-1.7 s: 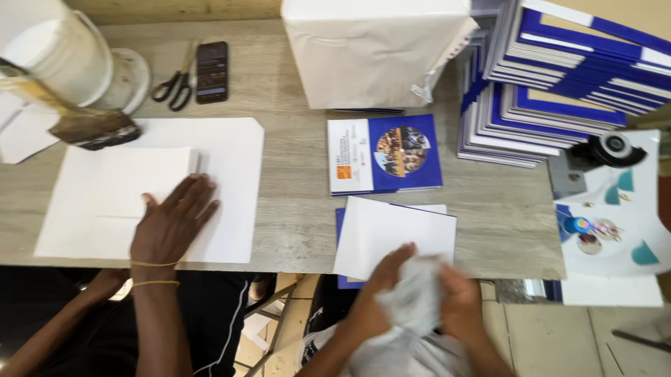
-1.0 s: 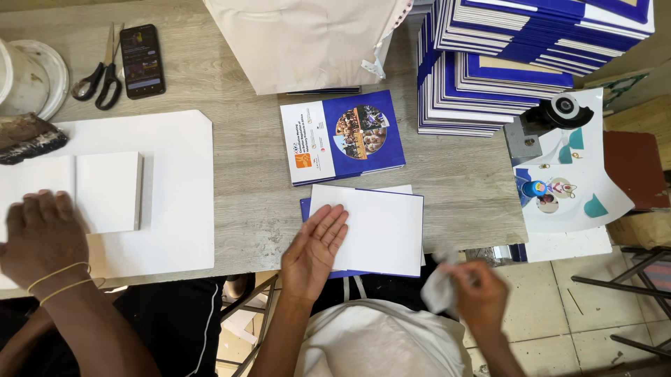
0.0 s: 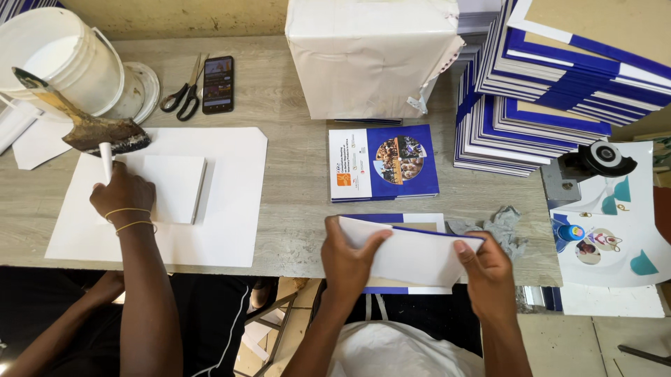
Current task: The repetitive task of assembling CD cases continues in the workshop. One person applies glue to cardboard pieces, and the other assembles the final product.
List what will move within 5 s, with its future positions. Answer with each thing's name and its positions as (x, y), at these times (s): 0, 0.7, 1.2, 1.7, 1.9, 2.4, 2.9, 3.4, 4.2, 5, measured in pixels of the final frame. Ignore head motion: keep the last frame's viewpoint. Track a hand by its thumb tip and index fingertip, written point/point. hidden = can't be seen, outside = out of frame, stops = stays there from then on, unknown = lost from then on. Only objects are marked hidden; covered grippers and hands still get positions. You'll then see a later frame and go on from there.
blue and white cover board: (409, 252) (422, 261) (390, 244) (407, 224) (390, 214) (390, 164) stops
blue and white cover board: (396, 224) (396, 224) (396, 224) (396, 224) (396, 224) (396, 224) (396, 224) (396, 224) (396, 224) (396, 260)
white lining sheet: hidden hidden (266, 145) (266, 145) (266, 145) (272, 143) (275, 139) (282, 175) (393, 283) (396, 262)
left hand: (390, 231)/(349, 228) (385, 259)/(402, 254) (304, 240)/(324, 237) (347, 259)/(350, 278) (335, 247)/(339, 269) (275, 123)/(270, 113) (278, 123)/(276, 117) (270, 166)/(274, 165) (337, 256)/(329, 265) (348, 234)/(335, 224)
right hand: (458, 243)/(456, 246) (401, 257)/(447, 204) (461, 239)/(462, 272) (474, 261)/(455, 259) (447, 248)/(444, 231) (477, 227)/(465, 227) (483, 241)/(469, 235) (488, 235)/(489, 224) (447, 264)/(452, 277) (438, 232)/(443, 226)

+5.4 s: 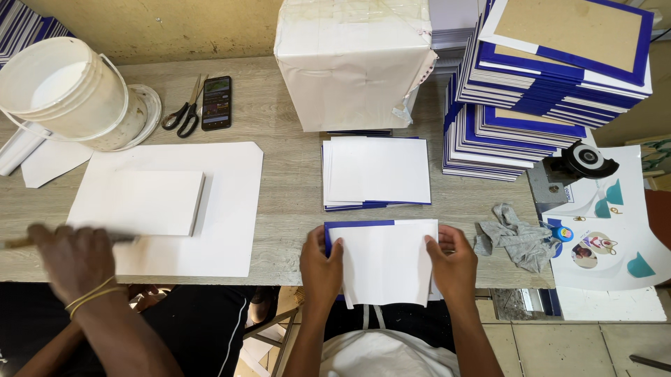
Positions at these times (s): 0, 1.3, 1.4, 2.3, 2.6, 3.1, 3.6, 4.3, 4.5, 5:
grey cloth rag: (515, 238) (515, 238) (515, 238) (515, 238) (515, 238) (515, 238) (515, 238) (515, 238) (512, 227) (360, 269)
blue and white cover board: (382, 259) (416, 300) (417, 300) (416, 301) (423, 292) (436, 282) (388, 260) (395, 242) (389, 243) (379, 243)
white lining sheet: (384, 262) (411, 299) (411, 300) (412, 305) (410, 304) (410, 298) (379, 262) (390, 252) stops
left hand: (339, 241)/(324, 228) (333, 258)/(342, 252) (331, 259)/(340, 254) (327, 268)/(335, 260) (324, 269)/(332, 259) (327, 261)/(332, 251) (303, 242)/(299, 270) (328, 281)/(341, 278) (330, 275)/(342, 280) (418, 300)/(416, 270)
right hand: (428, 240)/(440, 230) (484, 255)/(480, 261) (485, 257)/(480, 266) (490, 263)/(485, 271) (488, 263)/(483, 270) (484, 262)/(476, 266) (443, 277)/(446, 300) (469, 267)/(463, 260) (486, 246)/(499, 224) (372, 282)/(352, 282)

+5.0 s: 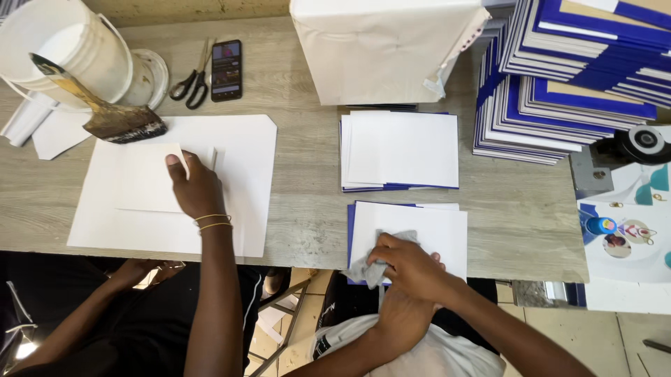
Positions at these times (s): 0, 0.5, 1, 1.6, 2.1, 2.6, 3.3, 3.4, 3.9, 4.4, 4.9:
grey cloth rag: (380, 259) (357, 225) (310, 308) (415, 221) (415, 206) (479, 282) (542, 256) stops
blue and white cover board: (409, 241) (410, 240) (409, 246) (410, 249) (408, 245) (413, 246) (414, 250) (416, 252) (418, 164) (403, 151) (406, 163)
stack of lined printed covers: (399, 153) (399, 153) (399, 153) (399, 153) (399, 153) (399, 153) (399, 153) (399, 153) (399, 153) (400, 155) (406, 165)
left hand: (438, 289)/(437, 258) (431, 282)/(442, 260) (442, 297)/(439, 259) (339, 221)/(366, 210) (372, 240)/(374, 244) (391, 238)/(380, 220) (341, 223)/(343, 202) (342, 223)/(344, 202) (337, 180)/(355, 154) (350, 132)/(344, 145) (361, 145)/(359, 144)
right hand: (390, 268)/(369, 268) (368, 233)/(359, 239) (349, 286)/(333, 283) (411, 263)/(409, 259) (400, 216)/(410, 222) (458, 310)/(477, 321) (462, 233)/(473, 218) (467, 235)/(473, 219) (491, 192)/(482, 180) (438, 158)/(452, 154) (443, 164)/(448, 155)

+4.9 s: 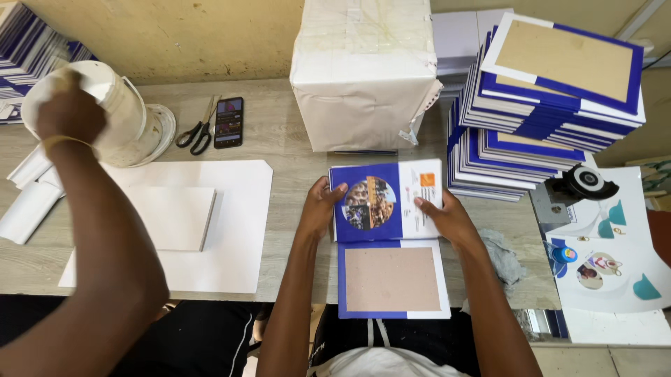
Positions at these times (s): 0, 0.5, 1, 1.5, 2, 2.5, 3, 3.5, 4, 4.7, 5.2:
blue and white cover board: (387, 200) (389, 213) (391, 210) (391, 209) (388, 205) (355, 291) (341, 300) (337, 314) hidden hidden hidden
stack of lined printed covers: (387, 202) (389, 203) (390, 199) (391, 200) (388, 197) (356, 291) (343, 299) (337, 314) (344, 320) (391, 254) (392, 259)
stack of unlined blue-edged boards: (392, 280) (392, 280) (392, 280) (392, 280) (392, 280) (422, 274) (416, 278) (446, 313) (409, 320) (391, 265) (392, 270)
left hand: (347, 185)/(346, 184) (352, 210)/(343, 181) (350, 209)/(340, 191) (349, 208)/(339, 195) (356, 208)/(346, 194) (316, 293)/(315, 280) (301, 301)/(313, 287) (321, 296)/(332, 302) (342, 285)/(365, 293) (365, 280)/(346, 253) (366, 283)/(346, 245)
right hand: (418, 200)/(422, 193) (414, 226)/(435, 185) (422, 217)/(434, 198) (427, 225)/(443, 206) (465, 154)/(441, 179) (449, 284)/(449, 294) (436, 300)/(430, 290) (508, 336)/(501, 321) (445, 296)/(440, 290) (415, 275)/(436, 235) (419, 280)/(442, 233)

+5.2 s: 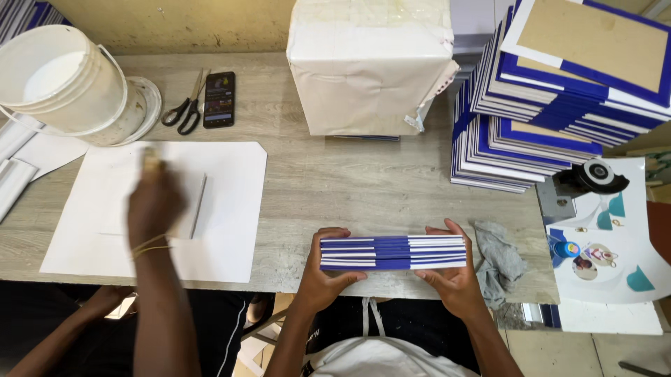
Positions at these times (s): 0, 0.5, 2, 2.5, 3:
stack of unlined blue-edged boards: (392, 261) (395, 265) (390, 243) stops
blue and white cover board: hidden (395, 267) (390, 243) stops
left hand: (365, 275)/(344, 234) (371, 249)/(324, 224) (385, 212)/(359, 195) (347, 186)/(358, 189) (376, 200)/(377, 226)
right hand: (419, 272)/(446, 223) (422, 253)/(441, 229) (433, 177)/(420, 201) (394, 193)/(399, 225) (404, 201)/(407, 229)

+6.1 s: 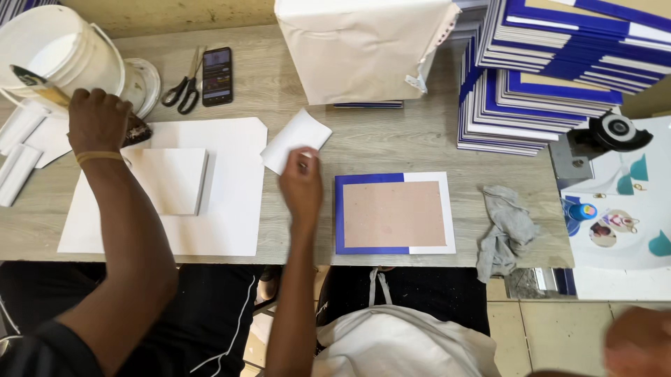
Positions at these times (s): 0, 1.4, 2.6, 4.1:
white lining sheet: (296, 141) (313, 233) (391, 220) (400, 261)
blue and white cover board: (394, 214) (394, 214) (390, 221) (393, 251)
left hand: (313, 154)/(317, 154) (300, 231)/(305, 231) (345, 201)/(330, 187) (324, 231)/(318, 206)

